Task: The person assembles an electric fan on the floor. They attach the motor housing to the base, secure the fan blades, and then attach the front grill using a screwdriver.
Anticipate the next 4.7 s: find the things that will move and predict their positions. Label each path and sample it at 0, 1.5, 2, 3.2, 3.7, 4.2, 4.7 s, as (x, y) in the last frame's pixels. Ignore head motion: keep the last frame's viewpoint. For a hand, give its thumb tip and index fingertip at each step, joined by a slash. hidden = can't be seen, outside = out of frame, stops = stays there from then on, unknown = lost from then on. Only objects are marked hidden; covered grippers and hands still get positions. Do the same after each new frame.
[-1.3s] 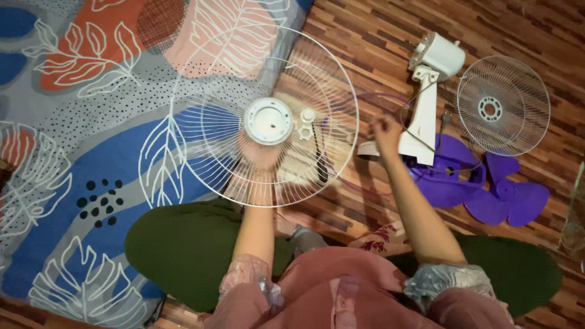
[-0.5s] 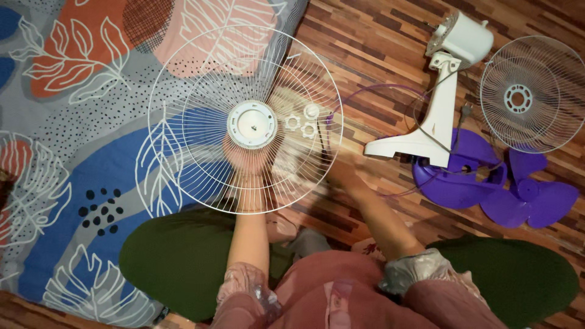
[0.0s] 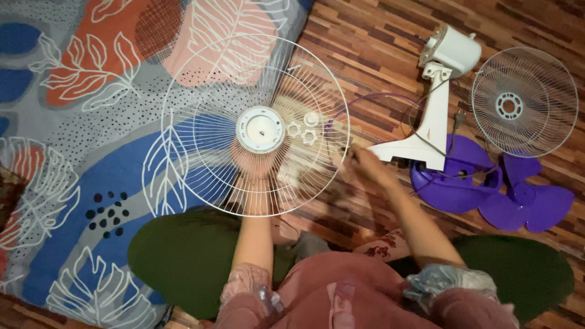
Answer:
black-handled screwdriver: (346, 152) (369, 119) (361, 123) (347, 131) (337, 132) (341, 132) (342, 131)
right hand: (351, 161)/(351, 155) (381, 124)/(405, 99) (371, 130)/(392, 105) (345, 149)/(348, 120) (346, 152)/(334, 129) (344, 148)/(342, 125) (353, 150)/(344, 124)

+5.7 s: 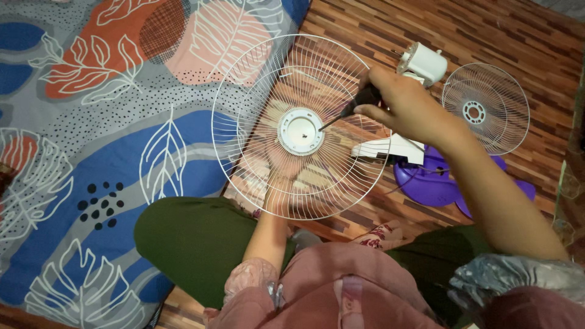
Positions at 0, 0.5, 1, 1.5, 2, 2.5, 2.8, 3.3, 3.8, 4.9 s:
black-handled screwdriver: (350, 109) (351, 110) (352, 109) (355, 109) (359, 111) (363, 114) (364, 116) (366, 115) (364, 116) (359, 113)
right hand: (358, 112)/(364, 87) (369, 115)/(357, 92) (357, 107)/(365, 86) (374, 112)/(368, 92) (369, 110)/(376, 90) (377, 120)/(377, 100) (371, 117)/(382, 96) (385, 118)/(383, 99) (372, 120)/(384, 97) (366, 117)/(375, 97)

